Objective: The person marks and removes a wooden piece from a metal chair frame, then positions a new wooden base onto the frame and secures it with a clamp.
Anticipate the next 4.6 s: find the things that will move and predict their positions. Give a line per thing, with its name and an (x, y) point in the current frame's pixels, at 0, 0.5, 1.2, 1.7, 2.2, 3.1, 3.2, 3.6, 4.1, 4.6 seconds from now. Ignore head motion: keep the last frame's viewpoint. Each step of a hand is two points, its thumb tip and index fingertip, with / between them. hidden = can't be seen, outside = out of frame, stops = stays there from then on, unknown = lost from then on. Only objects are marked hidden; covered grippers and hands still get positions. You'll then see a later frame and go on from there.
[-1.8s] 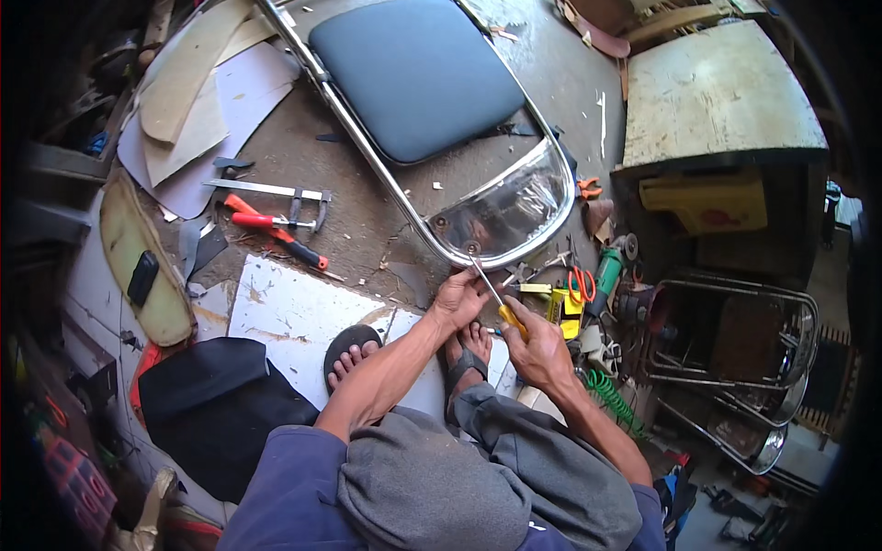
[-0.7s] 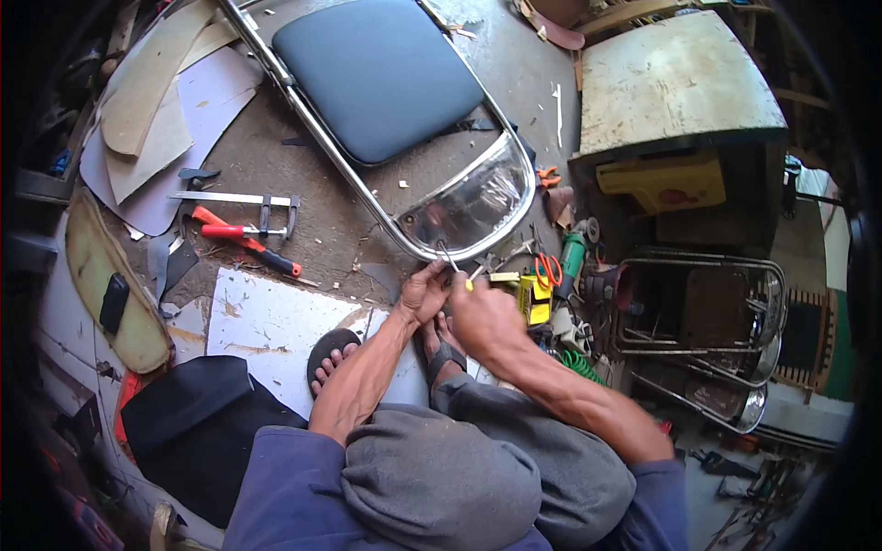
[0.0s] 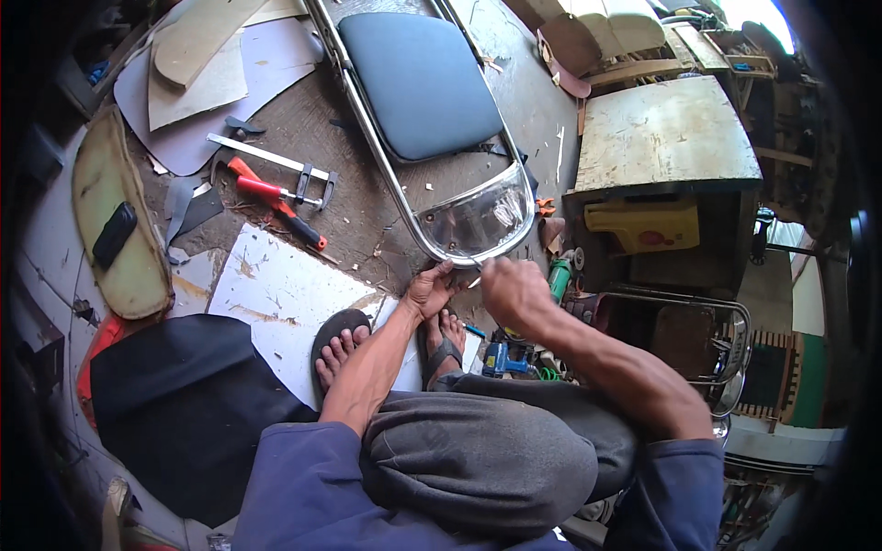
yellow-handled screwdriver: (482, 270) (487, 265) (513, 271) (515, 268) (508, 279) (506, 276) (509, 267) (535, 309) (489, 308) (523, 271)
chrome folding chair with blue seat: (429, 120) (429, 120) (429, 120) (429, 120) (429, 120) (429, 120) (429, 120) (431, 119) (434, 116) (458, 95)
thin curved plywood panel with holes: hidden hidden hidden hidden hidden hidden hidden hidden (450, 198) (380, 253)
left hand: (447, 261)/(457, 257) (450, 260)/(459, 255) (449, 263)/(457, 257) (451, 264)/(457, 257) (450, 261)/(458, 255) (445, 259)/(457, 254) (441, 259)/(454, 254) (425, 251)/(449, 252) (398, 248)/(419, 249) (318, 291)/(319, 278)
right hand: (490, 281)/(496, 283) (492, 274)/(496, 269) (486, 272)/(492, 273) (478, 267)/(483, 266) (464, 264)/(471, 259) (461, 256)/(465, 253) (462, 251)/(465, 244) (489, 262)/(500, 278) (492, 254)/(489, 263) (543, 220)/(542, 233)

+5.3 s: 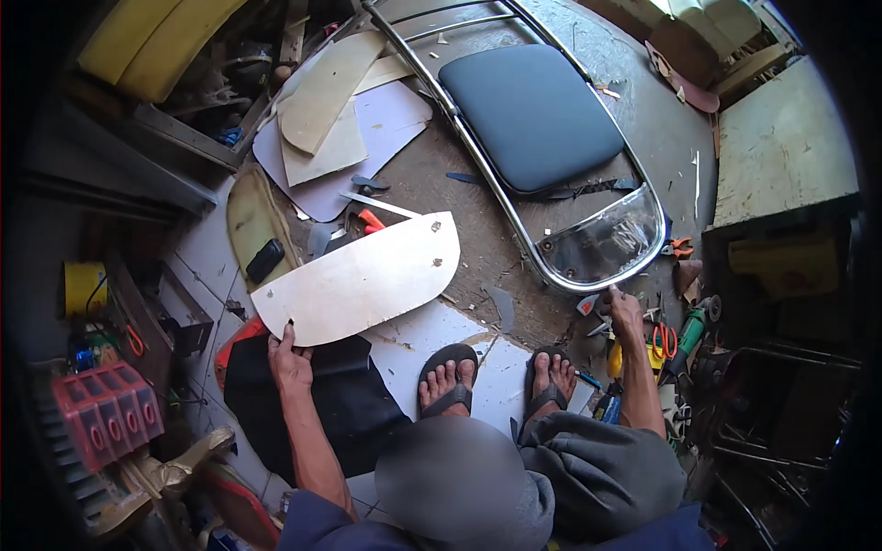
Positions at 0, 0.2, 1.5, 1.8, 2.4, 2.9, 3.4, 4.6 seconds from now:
yellow-handled screwdriver: (615, 344) (605, 343) (524, 333) (529, 335) (532, 352) (535, 343) (513, 286) (510, 249)
thin curved plywood panel with holes: (361, 280) (306, 252) (406, 287) (404, 288) (400, 302) (401, 284) (395, 290) (394, 293)
left hand: (285, 327)/(278, 320) (237, 325)/(233, 314) (347, 343)/(351, 320) (450, 324)/(448, 302) (457, 335)/(456, 312) (429, 311)/(428, 299) (424, 309)/(424, 304) (424, 319)/(421, 309)
right hand: (612, 285)/(608, 302) (602, 283)/(608, 289) (499, 288)/(504, 272) (499, 286)/(505, 274) (507, 295)/(510, 289) (530, 346)/(533, 339) (495, 293)/(499, 274) (502, 257)/(509, 240)

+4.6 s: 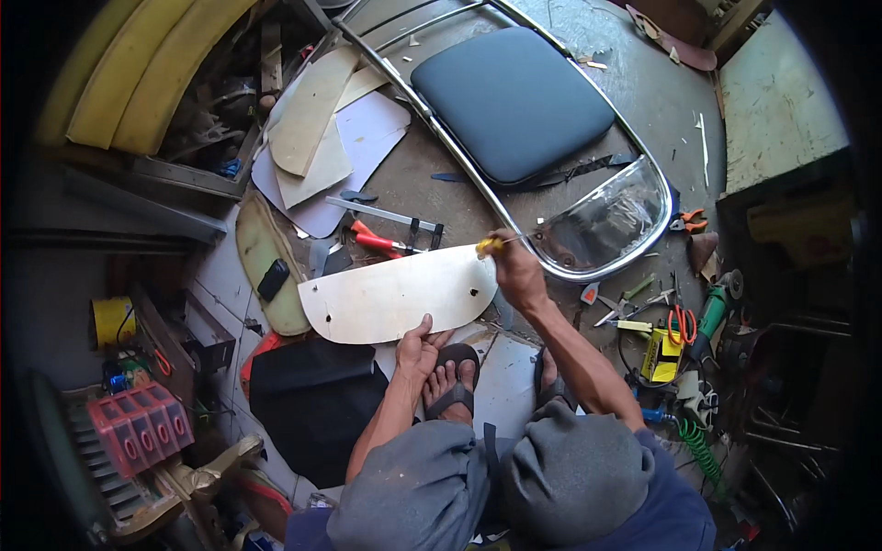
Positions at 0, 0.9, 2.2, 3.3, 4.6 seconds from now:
yellow-handled screwdriver: (496, 244) (498, 252) (534, 305) stops
thin curved plywood panel with holes: (398, 296) (400, 290) (373, 321) (384, 335) (390, 304)
left hand: (428, 319)/(427, 309) (428, 315)/(427, 305) (453, 320)/(445, 308) (474, 362)/(472, 358) (476, 368)/(476, 370)
right hand: (491, 253)/(496, 234) (488, 255)/(492, 240) (469, 323)/(466, 309) (491, 358)/(494, 351) (501, 365)/(497, 354)

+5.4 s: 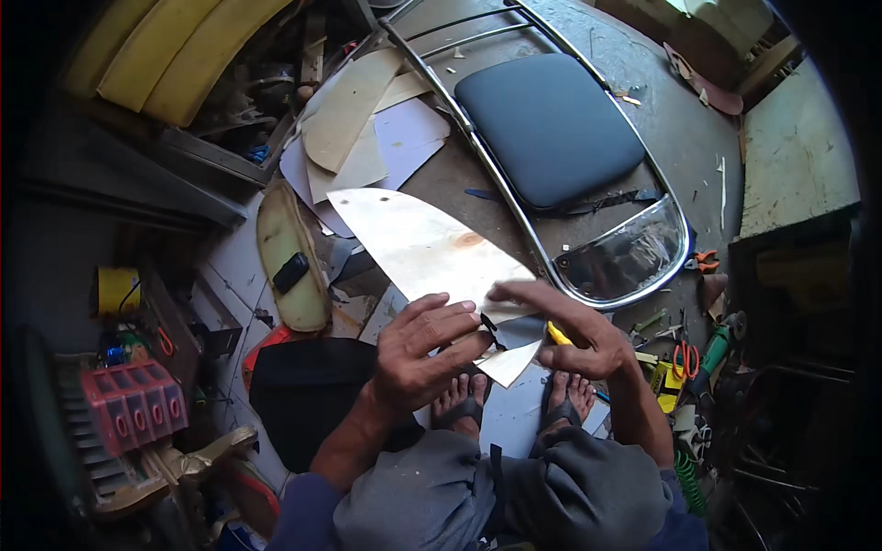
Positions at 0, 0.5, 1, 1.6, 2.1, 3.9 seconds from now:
thin curved plywood panel with holes: (441, 269) (416, 293) (411, 320) (292, 438) (331, 475) (354, 432)
left hand: (459, 348)/(484, 340) (486, 365)/(499, 342) (489, 403)/(492, 380) (271, 508)/(258, 492) (276, 495)/(271, 478) unknown
right hand: (545, 359)/(507, 286) (531, 302)/(524, 311) (596, 235)/(592, 232) (340, 358)/(318, 295) (352, 439)/(313, 351) (356, 429)/(365, 382)

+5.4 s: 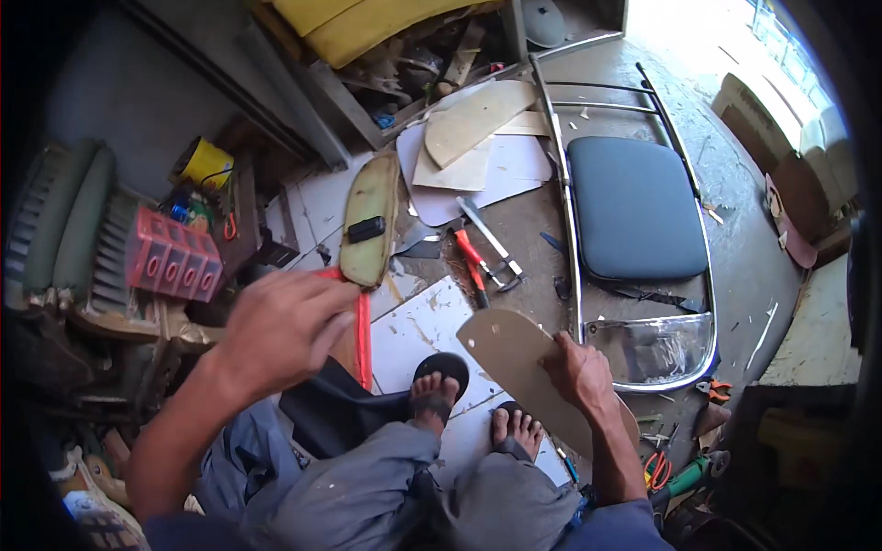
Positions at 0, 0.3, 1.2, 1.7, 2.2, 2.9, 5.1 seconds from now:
yellow-handled screwdriver: hidden (573, 307) (573, 307) (519, 350) (491, 326) (480, 308) (398, 284)
thin curved plywood panel with holes: (540, 375) (585, 422) (638, 471) stops
thick curved wooden board: (475, 120) (475, 120) (455, 115) (514, 291) (521, 288) stops
left hand: (334, 313)/(339, 287) (429, 197)/(415, 173) (401, 110)/(396, 132) (452, 365)/(447, 361) (469, 373)/(456, 364) (475, 375)/(465, 362) (480, 375)/(468, 364)
right hand: (547, 363)/(560, 342) (610, 415)/(627, 409) (562, 419)/(583, 400) (565, 418)/(574, 403) (531, 421)/(536, 400) (535, 412)/(540, 391) (518, 387)/(523, 383)

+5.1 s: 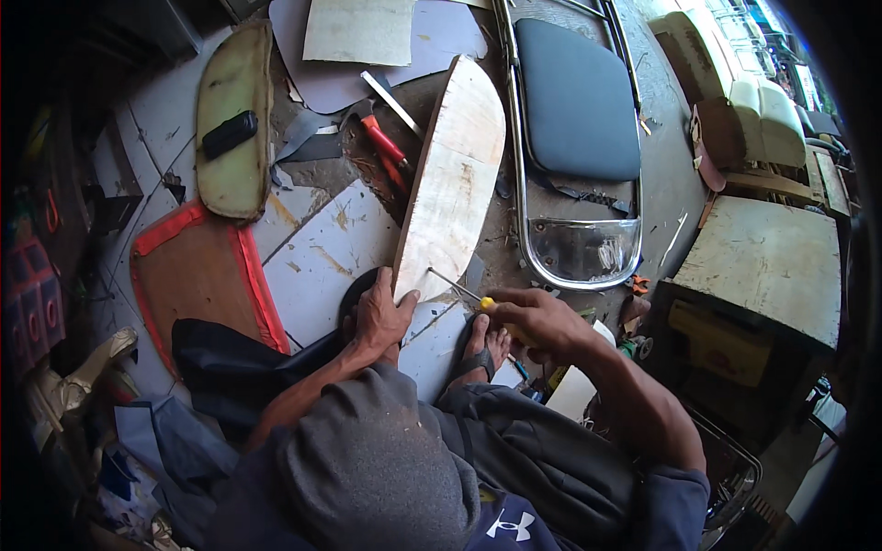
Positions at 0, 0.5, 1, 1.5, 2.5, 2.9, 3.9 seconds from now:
yellow-handled screwdriver: (484, 302) (484, 297) (479, 304) (491, 291) (512, 297) (520, 294) (507, 294)
right hand: (497, 320)/(491, 309) (501, 327)/(499, 305) (494, 322)/(491, 300) (505, 315)/(504, 288) (476, 297)/(485, 291) (463, 288)/(476, 283) (455, 290)/(464, 278)

